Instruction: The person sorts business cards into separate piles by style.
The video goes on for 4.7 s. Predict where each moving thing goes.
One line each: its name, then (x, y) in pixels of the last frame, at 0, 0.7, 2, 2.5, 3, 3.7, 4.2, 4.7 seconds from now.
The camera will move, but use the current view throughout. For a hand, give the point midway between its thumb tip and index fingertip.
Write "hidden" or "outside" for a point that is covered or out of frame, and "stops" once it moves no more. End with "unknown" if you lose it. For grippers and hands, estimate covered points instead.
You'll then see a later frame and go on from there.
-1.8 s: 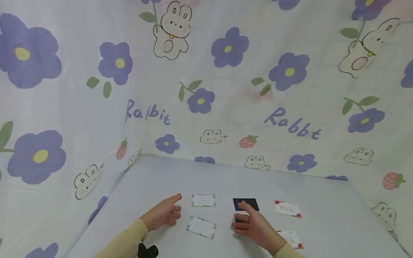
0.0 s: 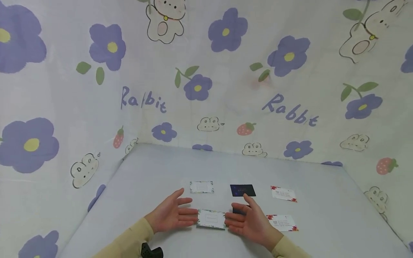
white business card with green leaf border: (211, 219) (218, 228) stops
left hand: (193, 189) (202, 197) (204, 197) (199, 192) (179, 174) (174, 170) (186, 168) (190, 168)
right hand: (238, 193) (244, 201) (244, 201) (250, 198) (283, 187) (285, 181) (249, 168) (227, 166)

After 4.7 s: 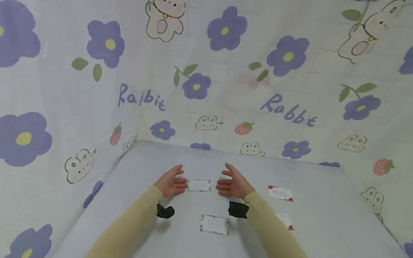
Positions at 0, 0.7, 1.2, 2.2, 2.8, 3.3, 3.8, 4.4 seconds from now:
white business card with green leaf border: (199, 186) (201, 185) (208, 194) (217, 222) stops
left hand: (188, 166) (189, 167) (194, 172) (201, 195) (200, 197) (198, 191) (194, 182) (189, 174)
right hand: (225, 165) (222, 165) (230, 175) (241, 201) (239, 200) (245, 198) (269, 192) (292, 191)

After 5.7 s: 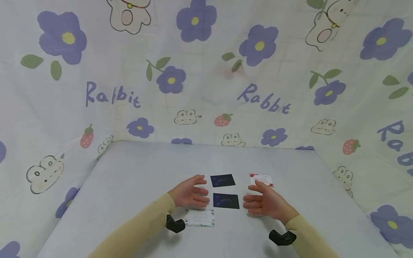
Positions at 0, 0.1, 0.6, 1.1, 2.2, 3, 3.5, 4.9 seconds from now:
dark navy business card: (226, 201) (226, 201) (227, 201) (228, 199) (232, 217) stops
left hand: (208, 175) (210, 176) (213, 178) (213, 176) (216, 192) (218, 193) (218, 193) (169, 173)
right hand: (251, 180) (249, 180) (247, 180) (248, 180) (251, 194) (252, 195) (253, 196) (280, 184)

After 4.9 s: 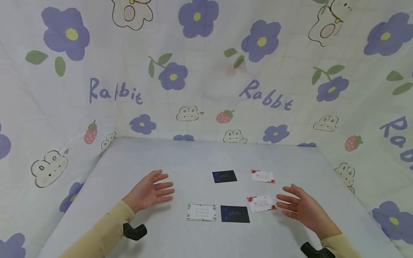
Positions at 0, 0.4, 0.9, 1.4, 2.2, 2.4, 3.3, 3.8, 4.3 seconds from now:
dark navy business card: (225, 176) (225, 176) (225, 176) (225, 176) (225, 176) (225, 176) (223, 178) (226, 180) (231, 194)
left hand: (172, 169) (174, 167) (188, 164) (200, 162) (209, 160) (210, 160) (210, 161) (210, 162) (213, 173)
right hand: (281, 180) (281, 178) (269, 170) (254, 166) (244, 159) (241, 158) (241, 159) (244, 162) (250, 174)

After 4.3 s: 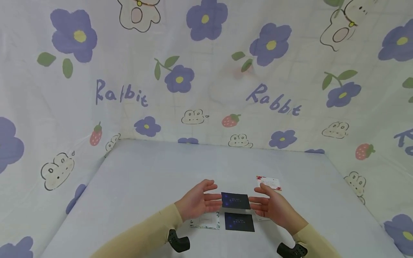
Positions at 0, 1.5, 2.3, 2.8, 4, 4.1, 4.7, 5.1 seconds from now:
dark navy business card: (236, 201) (240, 222) (244, 225) stops
left hand: (218, 178) (224, 198) (220, 192) (201, 180) (197, 175) (200, 175) (251, 191) (252, 196)
right hand: (255, 180) (256, 199) (262, 199) (293, 196) (301, 197) (301, 195) (288, 188) (287, 189)

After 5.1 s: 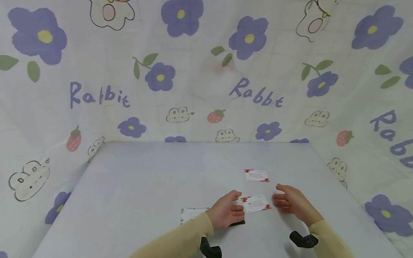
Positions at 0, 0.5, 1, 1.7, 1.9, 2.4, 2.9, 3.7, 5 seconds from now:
white business card with red flowers: (256, 204) (256, 203) (256, 203) (258, 203) (259, 205) (265, 215) stops
left hand: (240, 190) (239, 186) (241, 185) (240, 184) (241, 186) (245, 194) (247, 196) (232, 186) (182, 169)
right hand: (273, 181) (270, 181) (270, 181) (273, 181) (274, 183) (280, 192) (280, 195) (281, 193) (293, 186)

